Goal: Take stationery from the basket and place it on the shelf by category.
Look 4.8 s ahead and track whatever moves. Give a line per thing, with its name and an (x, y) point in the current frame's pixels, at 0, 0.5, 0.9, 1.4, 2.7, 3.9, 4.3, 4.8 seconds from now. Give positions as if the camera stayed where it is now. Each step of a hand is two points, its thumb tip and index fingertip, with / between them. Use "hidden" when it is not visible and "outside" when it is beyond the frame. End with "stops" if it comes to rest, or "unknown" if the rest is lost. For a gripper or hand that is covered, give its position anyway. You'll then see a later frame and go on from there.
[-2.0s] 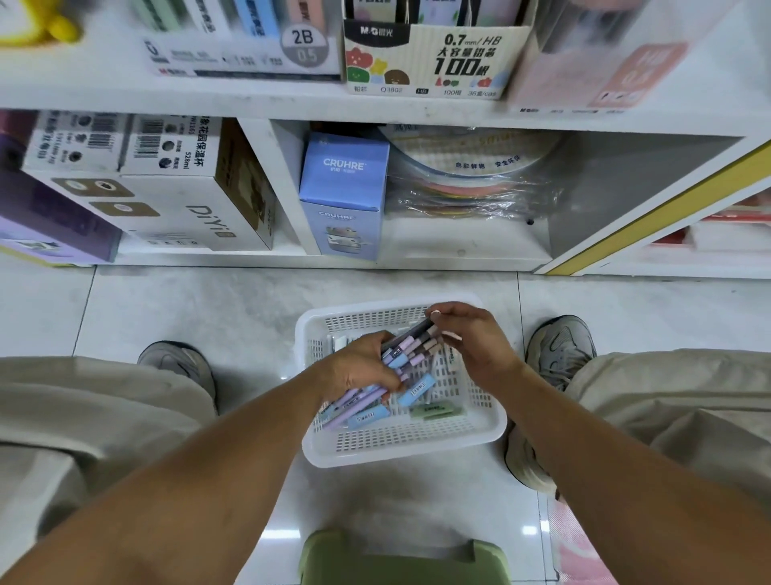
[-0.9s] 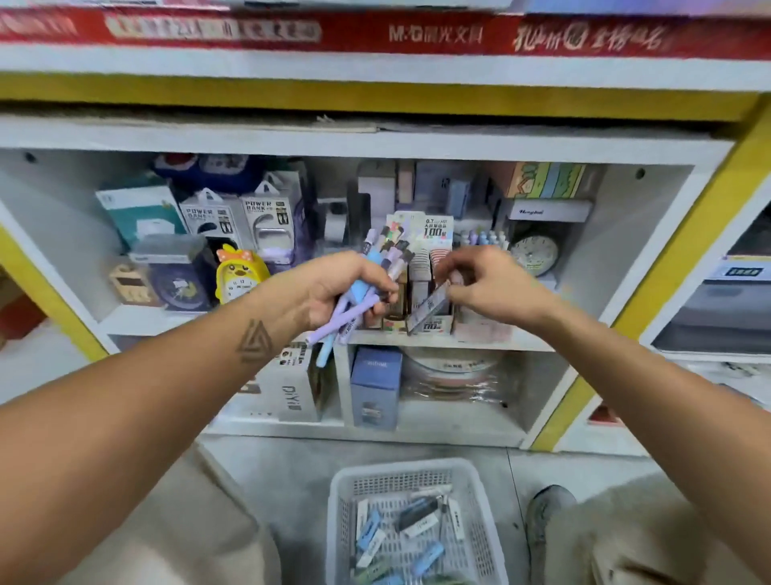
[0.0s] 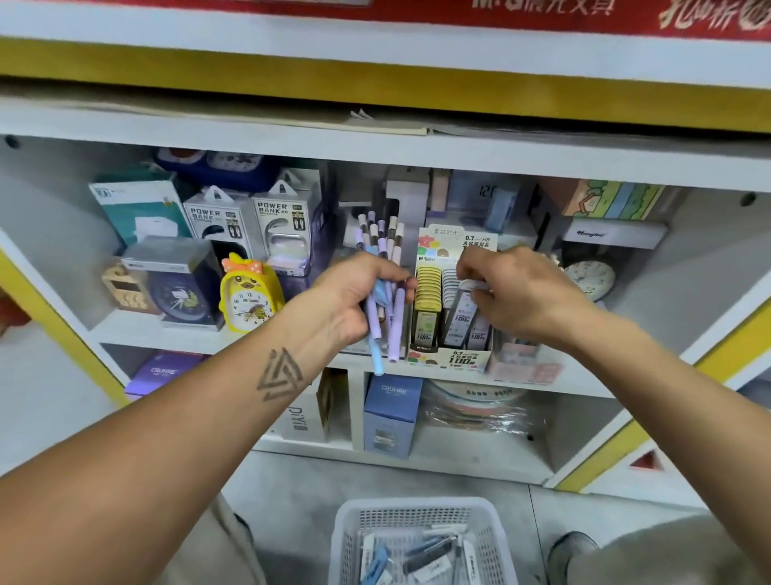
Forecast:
bunch of pastel mechanical pencils: (381, 287) (380, 272) (350, 263) (374, 270) (431, 280) (479, 287) stops
purple mechanical pencil: hidden (402, 314) (415, 282) (500, 322) (556, 303) (532, 284) hidden hidden
pale pink mechanical pencil: hidden hidden hidden hidden hidden hidden (503, 283) (542, 283)
small blue lead refill case: (381, 293) (380, 284) (354, 270) (373, 277) (421, 286) (470, 291) stops
left hand: (405, 282)/(405, 276) (406, 271)/(408, 266) (375, 254)/(380, 252) (395, 265)/(396, 260) (461, 279)/(464, 278) (508, 288)/(511, 285) (513, 291)/(518, 293) (504, 292)/(512, 296)
right hand: (483, 285)/(461, 273) (398, 274)/(406, 259) (405, 259)/(405, 226) (451, 301)/(470, 286) (581, 237)/(581, 236) (525, 276)/(533, 270) (536, 248)/(531, 256) (585, 243)/(580, 238)

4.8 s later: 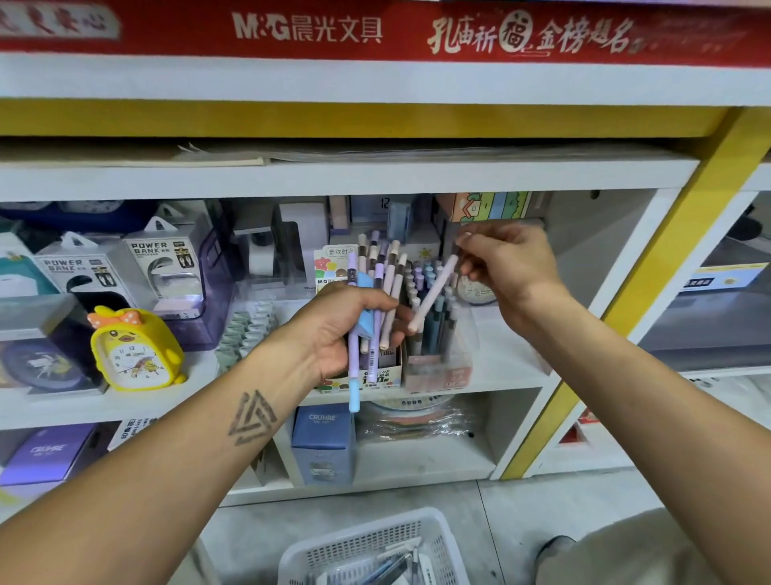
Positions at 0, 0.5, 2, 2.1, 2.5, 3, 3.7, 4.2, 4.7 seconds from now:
bunch of pastel mechanical pencils: (372, 311) (391, 312) (393, 314) (392, 314) (380, 316) (388, 316) (397, 319) (389, 318) (397, 320)
pale pink mechanical pencil: (434, 292) (470, 288) hidden hidden hidden hidden hidden hidden hidden
pale pink mechanical pencil: hidden hidden (418, 281) (418, 283) (478, 299) (460, 309) hidden hidden hidden
pale pink mechanical pencil: hidden hidden hidden hidden hidden (414, 288) (429, 300) (463, 305) hidden
small blue lead refill case: (365, 314) (383, 314) (384, 319) (384, 321) (375, 315) (383, 317) (393, 321) (387, 318) (395, 322)
left hand: (394, 307)/(404, 310) (416, 311)/(422, 312) (419, 315)/(426, 311) (419, 314)/(428, 312) (409, 308)/(416, 310) (416, 311)/(421, 310) (428, 315)/(437, 315) (430, 314)/(428, 308) (438, 320)/(440, 314)
right hand: (465, 248)/(460, 244) (482, 268)/(477, 262) (447, 253)/(443, 265) (438, 260)/(435, 267) (490, 237)/(486, 232) (470, 278)/(471, 279) (456, 257)/(455, 259) (468, 273)/(470, 267) (453, 259)/(453, 272)

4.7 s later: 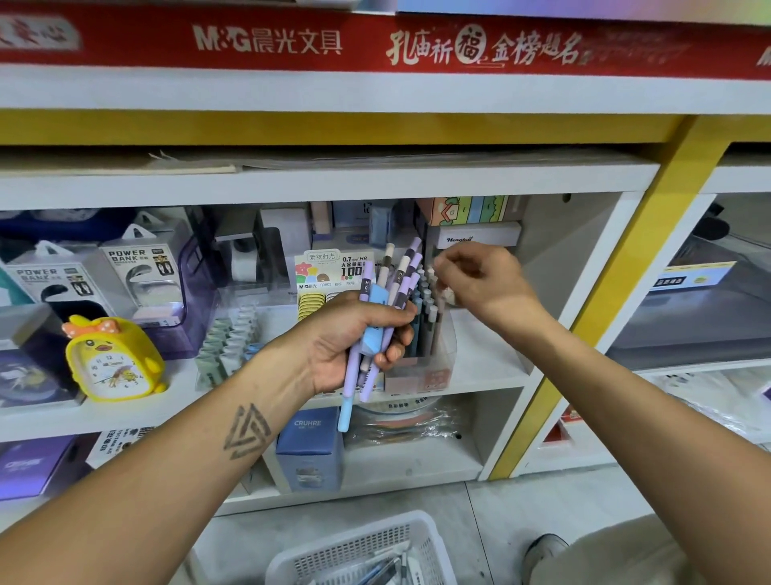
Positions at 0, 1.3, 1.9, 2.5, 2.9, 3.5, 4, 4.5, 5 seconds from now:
bunch of pastel mechanical pencils: (376, 323) (369, 321) (377, 322) (379, 339) (337, 322) (362, 323) (370, 324) (330, 315) (333, 317)
pale pink mechanical pencil: hidden (375, 267) (383, 269) (404, 288) (436, 308) (439, 344) hidden hidden hidden
purple mechanical pencil: hidden hidden hidden hidden hidden hidden (388, 334) (393, 284) (407, 296)
small blue lead refill case: (373, 326) (368, 325) (374, 327) (376, 339) (333, 319) (355, 323) (363, 329) (328, 317) (332, 312)
left hand: (416, 323)/(418, 317) (405, 319)/(411, 314) (412, 325)/(417, 322) (415, 351)/(420, 349) (374, 319)/(375, 317) (398, 319)/(404, 317) (406, 323)/(409, 320) (357, 297)/(363, 302) (367, 305)/(367, 305)
right hand: (431, 262)/(432, 275) (451, 277)/(448, 277) (439, 303)/(446, 305) (415, 246)/(416, 258) (456, 243)/(452, 257) (436, 318)/(439, 327) (416, 281)/(421, 294) (437, 231)/(431, 235) (412, 255)/(410, 255)

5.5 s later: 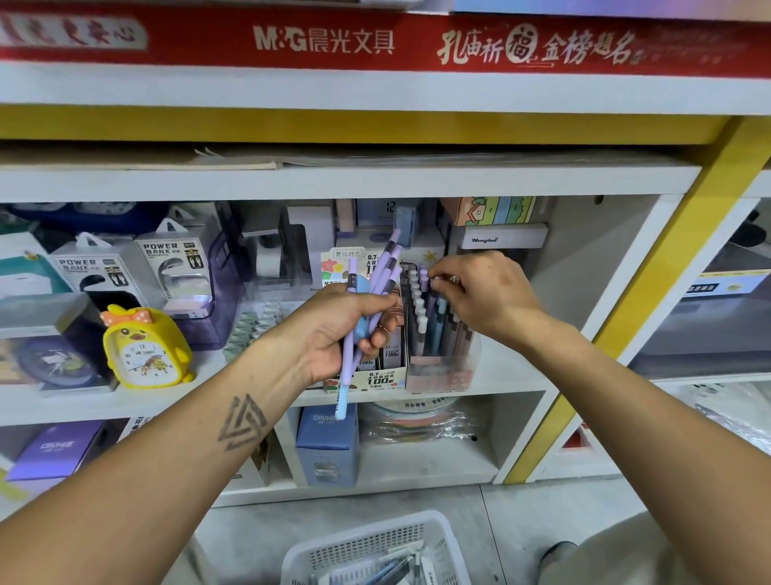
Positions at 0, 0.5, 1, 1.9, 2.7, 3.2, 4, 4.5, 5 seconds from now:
bunch of pastel mechanical pencils: (363, 316) (364, 317) (362, 317) (379, 329) (357, 326) (364, 329) (352, 337) (365, 331) (368, 333)
purple mechanical pencil: hidden hidden (386, 269) (412, 281) (433, 312) (431, 315) hidden hidden hidden
purple mechanical pencil: hidden hidden hidden hidden hidden (394, 290) (455, 292) (435, 314) hidden
purple mechanical pencil: hidden hidden hidden hidden hidden hidden (386, 315) (388, 302) (404, 304)
small blue lead refill case: (361, 311) (364, 313) (363, 314) (379, 323) (356, 314) (366, 314) (361, 315) (363, 311) (376, 313)
left hand: (397, 306)/(398, 309) (400, 307)/(404, 310) (400, 306)/(405, 309) (420, 320)/(430, 325) (390, 311)/(399, 317) (401, 311)/(415, 316) (397, 321)/(407, 325) (399, 303)/(408, 307) (413, 306)/(424, 313)
right hand: (433, 275)/(431, 278) (433, 280)/(425, 281) (437, 280)/(427, 284) (430, 253)/(427, 263) (432, 297)/(434, 289) (425, 298)/(426, 296) (483, 232)/(483, 226) (431, 298)/(441, 295) (429, 263)/(422, 262)

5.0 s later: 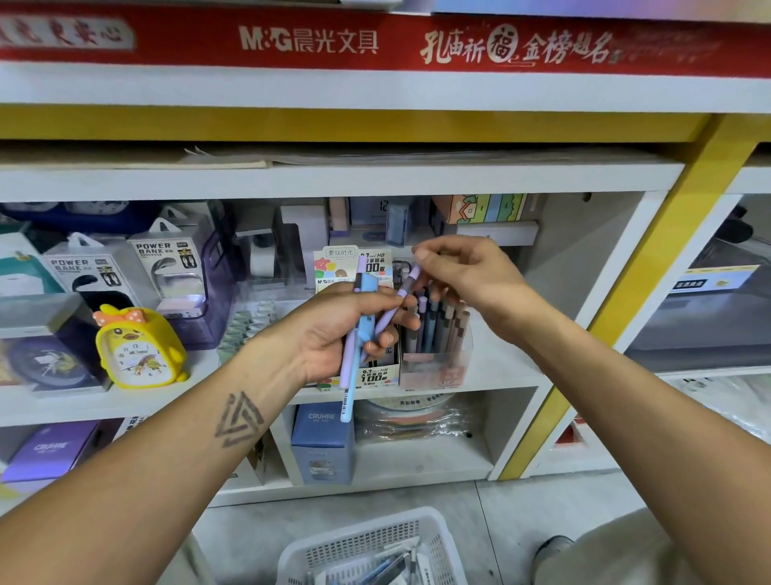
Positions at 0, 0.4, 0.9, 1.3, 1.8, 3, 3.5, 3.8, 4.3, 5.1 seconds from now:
bunch of pastel mechanical pencils: (360, 330) (340, 337) (350, 340) (358, 339) hidden hidden hidden hidden hidden hidden
purple mechanical pencil: (395, 302) (439, 299) (426, 326) hidden hidden hidden hidden hidden hidden hidden
purple mechanical pencil: hidden hidden hidden (357, 331) (390, 291) (421, 337) hidden hidden hidden hidden
light blue mechanical pencil: hidden hidden hidden (360, 367) (353, 374) (364, 342) (389, 326) (416, 315) (440, 311) (434, 332)
small blue lead refill case: (367, 311) (351, 307) (366, 318) (383, 312) (396, 330) (361, 295) (364, 268) (338, 249) (399, 300) (402, 319)
left hand: (404, 303)/(415, 311) (386, 294)/(388, 304) (383, 307)/(379, 308) (396, 312)/(410, 312) (412, 331)/(423, 330) (365, 281)/(371, 281) (370, 254)/(377, 256) (342, 237)/(349, 233) (417, 306)/(412, 310) (416, 333)/(429, 320)
right hand: (420, 261)/(414, 261) (450, 243)/(449, 238) (421, 301)/(427, 298) (415, 308)/(423, 312) (411, 244)/(405, 261) (416, 315)/(415, 314) (366, 313)/(388, 295) (413, 306)/(393, 238) (443, 288)/(435, 276) (435, 308)/(431, 310)

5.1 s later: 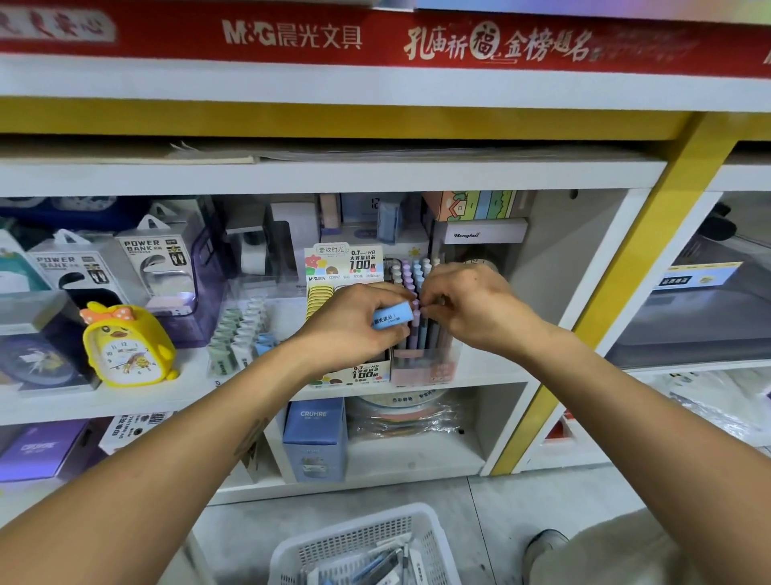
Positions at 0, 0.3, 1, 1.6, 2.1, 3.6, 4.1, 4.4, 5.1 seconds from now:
small blue lead refill case: (393, 315) (368, 296) (251, 309) (264, 315) (268, 342) hidden hidden hidden hidden
left hand: (406, 329)/(419, 316) (372, 321)/(383, 297) (228, 299)/(223, 270) (194, 380)/(246, 322) (198, 382)/(248, 325) (390, 568)/(392, 538) outside/(376, 572) outside/(359, 570) outside
right hand: (425, 304)/(422, 306) (375, 291)/(376, 281) (240, 303)/(231, 279) (263, 295)/(256, 294) (278, 324)/(262, 325) (413, 581)/(412, 563) outside/(415, 571) outside/(412, 566) outside

